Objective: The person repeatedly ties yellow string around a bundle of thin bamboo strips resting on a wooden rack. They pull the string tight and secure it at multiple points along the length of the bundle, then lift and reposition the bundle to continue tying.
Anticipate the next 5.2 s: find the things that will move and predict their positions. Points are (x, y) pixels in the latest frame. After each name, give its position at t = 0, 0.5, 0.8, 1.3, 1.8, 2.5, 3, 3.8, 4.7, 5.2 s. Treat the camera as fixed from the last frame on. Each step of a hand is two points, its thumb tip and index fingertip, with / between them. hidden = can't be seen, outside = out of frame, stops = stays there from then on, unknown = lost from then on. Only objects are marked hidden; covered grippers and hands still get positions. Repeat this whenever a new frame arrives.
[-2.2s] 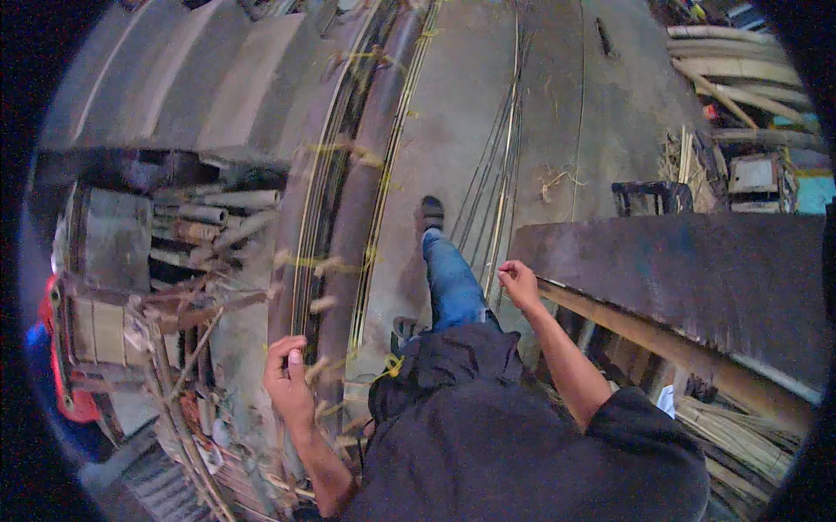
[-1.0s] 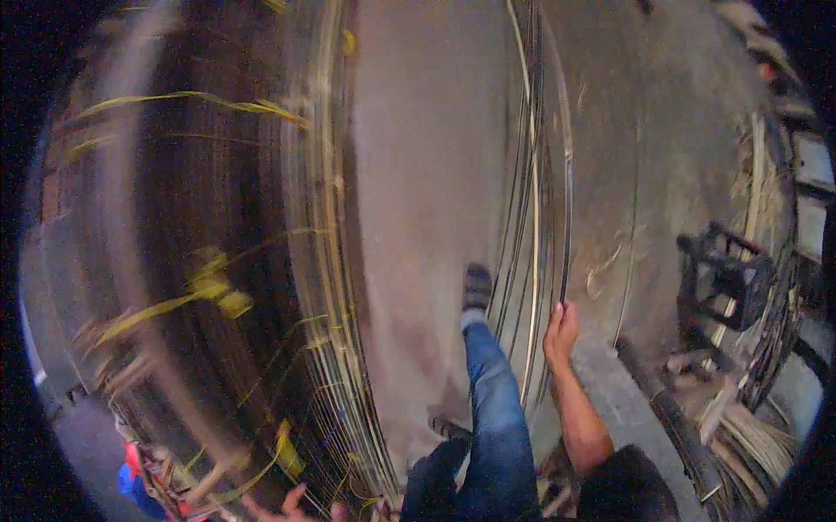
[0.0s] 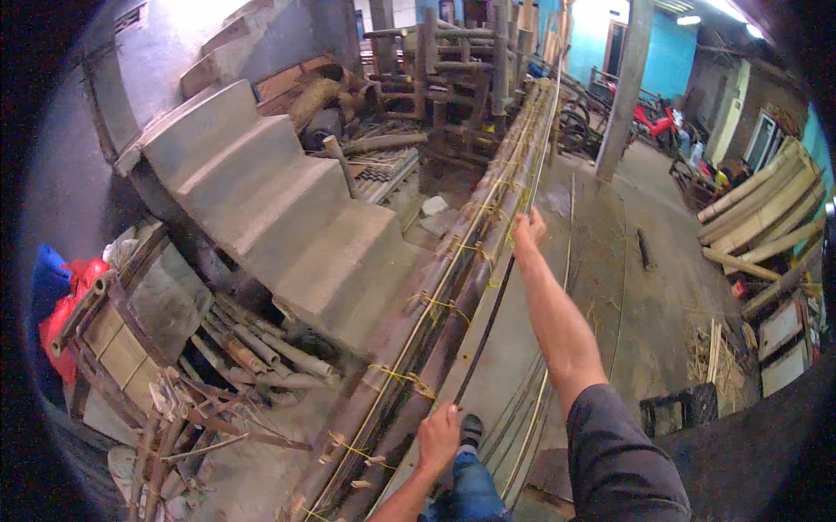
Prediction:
long thin bamboo strip: (512, 261) (462, 233) (462, 233) (462, 233) (462, 233) (462, 233) (462, 233) (462, 233) (533, 64) (530, 81)
left hand: (448, 409)/(449, 410) (368, 443)/(366, 429) (335, 475)/(326, 463) (506, 263)/(508, 258) (561, 194)/(563, 196) (565, 131)/(566, 134) (537, 92)/(536, 92) (537, 81)/(531, 79) (526, 84)/(526, 90) (528, 97)/(526, 99)
right hand: (511, 219)/(518, 206) (465, 261)/(466, 254) (530, 450)/(536, 449) (552, 335)/(554, 339) (588, 275)/(589, 277) (578, 217)/(580, 224) (566, 136)/(568, 140) (532, 81)/(529, 84) (526, 72)/(525, 73) (554, 111)/(551, 113)

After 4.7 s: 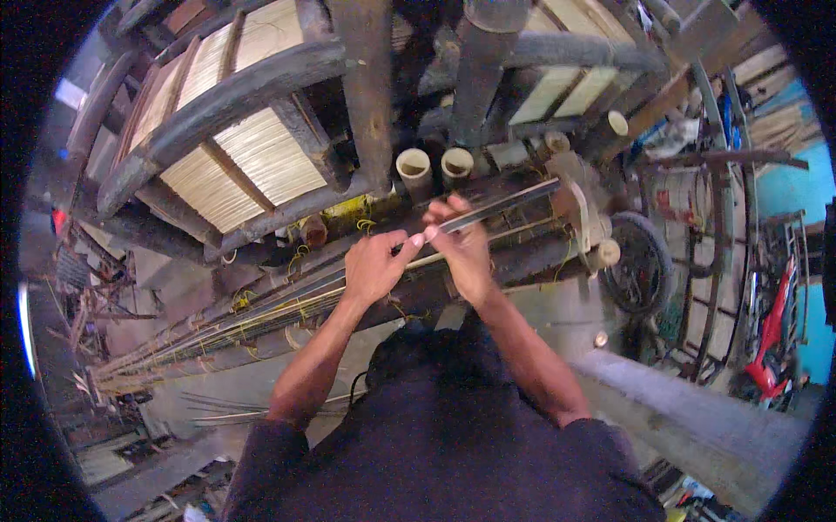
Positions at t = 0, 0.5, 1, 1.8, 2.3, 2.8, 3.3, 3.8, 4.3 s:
long thin bamboo strip: (268, 303) (255, 323) (246, 373) stops
yellow string: hidden (552, 210) (552, 210) (552, 210) (552, 210) (522, 214) (550, 221) (549, 284) (549, 284)
yellow string: hidden (458, 251) (451, 268) (463, 259) (467, 269) (440, 253) stops
left hand: (418, 240)/(403, 256) (448, 257)/(445, 251) (464, 258)/(458, 248) (463, 169)/(465, 184) (493, 178)/(483, 178) (549, 221)/(537, 228) (553, 159)/(558, 174) (434, 155)/(432, 148) (127, 313)/(123, 302)
right hand: (528, 178)/(512, 177) (512, 345)/(513, 330) (449, 241)/(441, 236) (452, 335)/(459, 332) (569, 311)/(573, 297) (492, 160)/(496, 155) (534, 297)/(528, 295) (617, 356)/(614, 355) (437, 336)/(439, 327)

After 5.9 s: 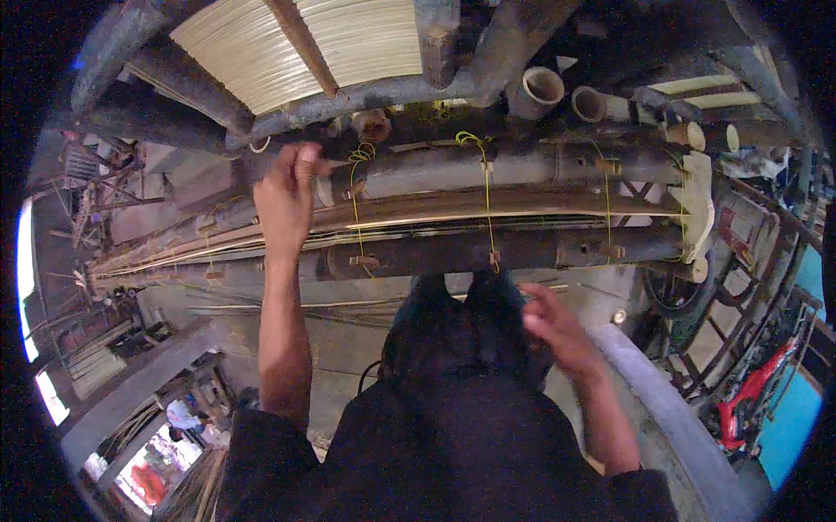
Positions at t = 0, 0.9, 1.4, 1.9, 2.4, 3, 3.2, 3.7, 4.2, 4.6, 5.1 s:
yellow string: (489, 206) (487, 190) (484, 199) (515, 201) stops
yellow string: (358, 219) (358, 219) (358, 219) (358, 219) (342, 209) (356, 211) stops
yellow string: (235, 184) (235, 184) (235, 184) (235, 184) (235, 184) (320, 208) (347, 216) (379, 189) (361, 219) (416, 208) (416, 208)
yellow string: (209, 251) (209, 251) (209, 251) (209, 251) (209, 251) (209, 251) (209, 251) (209, 251) (229, 243) (242, 239) (181, 254)
left hand: (346, 165)/(338, 155) (491, 207)/(480, 211) (460, 87)/(458, 99) (349, 206)/(351, 193) (372, 219)/(368, 220) (353, 122)/(361, 123) (265, 141)/(272, 132) (288, 224)/(290, 219) (250, 183)/(267, 190) (250, 151)/(260, 149) (208, 241)/(212, 233)
right hand: (519, 303)/(519, 305) (465, 279)/(459, 267) (590, 202)/(583, 190) (378, 292)/(383, 279) (332, 161)/(346, 158) (360, 318)/(347, 301) (318, 330)/(317, 320) (220, 191)/(228, 177) (279, 299)/(276, 290) (257, 287)/(249, 272) (227, 234)/(231, 230)

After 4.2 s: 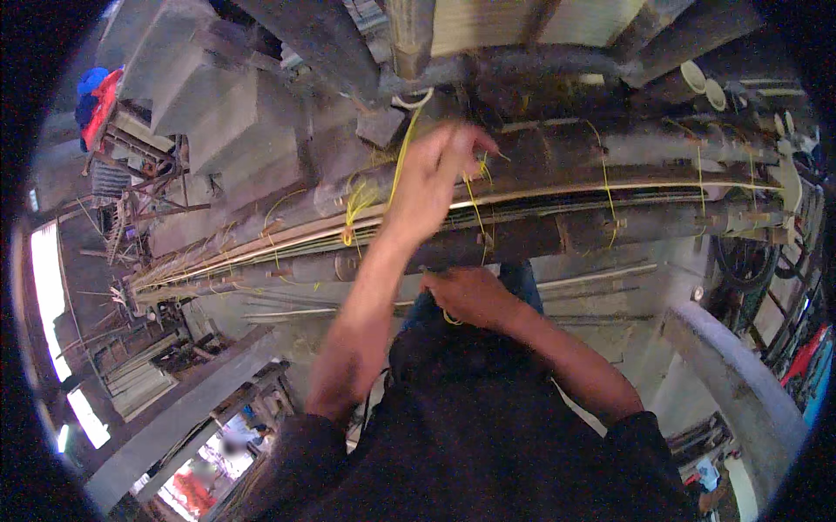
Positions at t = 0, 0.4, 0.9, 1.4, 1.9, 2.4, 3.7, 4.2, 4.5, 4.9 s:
yellow string: (477, 209) (524, 198) (524, 198) (566, 195) (484, 202) (494, 203) (463, 205) stops
yellow string: (366, 230) (372, 229) (280, 253) (280, 253) hidden hidden (352, 246) (333, 233) (326, 238) (326, 238)
left hand: (468, 133)/(474, 149) (405, 110)/(406, 114) (350, 224)/(353, 214) (399, 190)/(402, 184) (523, 109)/(475, 114) (446, 100)/(433, 94) (354, 228)/(355, 225) (321, 139)/(327, 138) (246, 208)/(255, 199) (213, 216)/(215, 208)
right hand: (448, 297)/(440, 286) (438, 281)/(426, 262) (393, 211)/(398, 205) (514, 252)/(523, 252) (470, 294)/(480, 297) (535, 291)/(541, 277) (356, 311)/(346, 301) (381, 251)/(381, 240) (317, 253)/(311, 245) (316, 227)/(323, 222)

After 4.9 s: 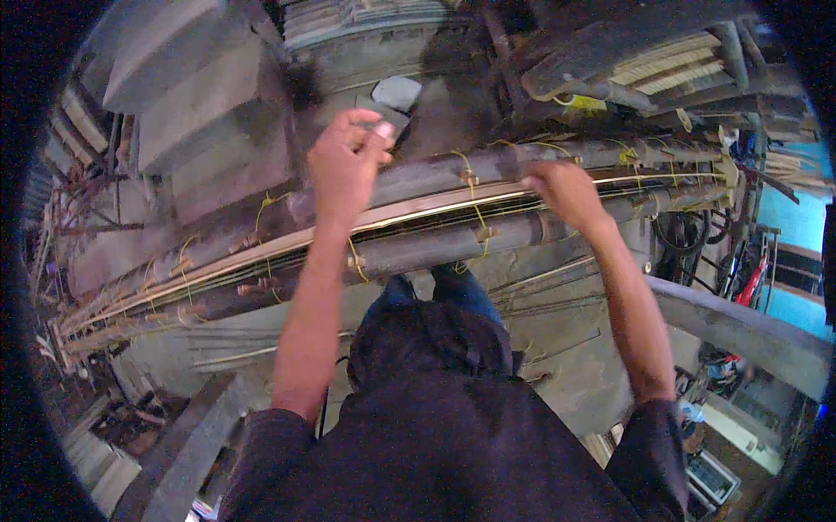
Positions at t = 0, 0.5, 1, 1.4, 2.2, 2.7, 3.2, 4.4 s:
yellow string: (355, 254) (355, 254) (355, 254) (355, 254) (355, 254) (355, 254) (335, 223) (355, 262)
left hand: (394, 134)/(386, 127) (436, 179)/(432, 172) (426, 144)/(414, 121) (465, 206)/(458, 198) (461, 123)/(454, 136) (302, 162)/(306, 160) (359, 232)/(353, 222) (254, 256)/(267, 249)
right hand: (539, 178)/(538, 176) (542, 177)/(544, 177) (511, 288)/(503, 283) (469, 185)/(458, 180) (459, 300)/(448, 291) (444, 331)/(440, 324) (271, 199)/(271, 173) (302, 323)/(303, 313)

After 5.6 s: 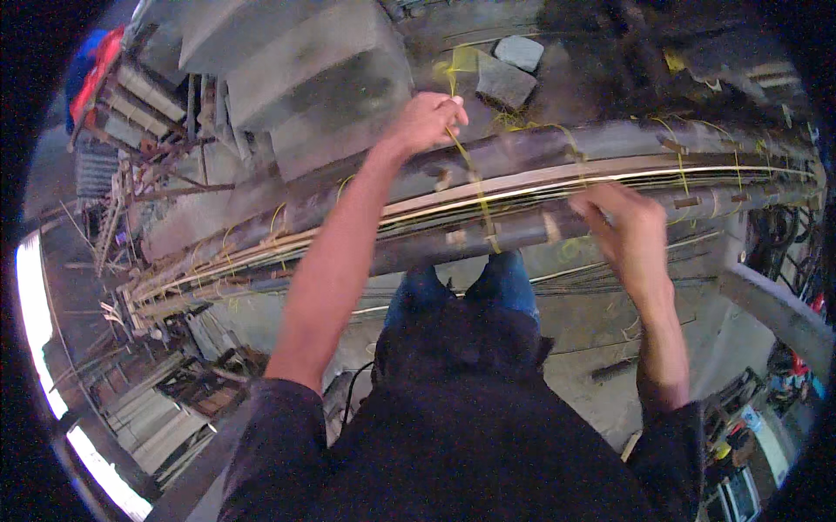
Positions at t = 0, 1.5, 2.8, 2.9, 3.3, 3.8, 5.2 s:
yellow string: (481, 196) (352, 234) (318, 248) (318, 248) (318, 248) (318, 248) hidden
yellow string: (283, 233) (283, 233) (249, 233) (276, 271) (277, 263) (225, 278) hidden
yellow string: hidden hidden (230, 270) (230, 270) (230, 270) (236, 288) (205, 280)
left hand: (455, 99)/(454, 122) (352, 140)/(353, 164) (286, 245)/(289, 240) (280, 251)/(283, 244) (285, 169)/(291, 188) (210, 278)/(220, 267) (179, 222)/(186, 209)
right hand: (583, 216)/(578, 205) (400, 226)/(393, 216) (247, 243)/(247, 230) (283, 300)/(279, 291) (306, 318)/(298, 306) (243, 314)/(244, 310) (212, 269)/(215, 266)

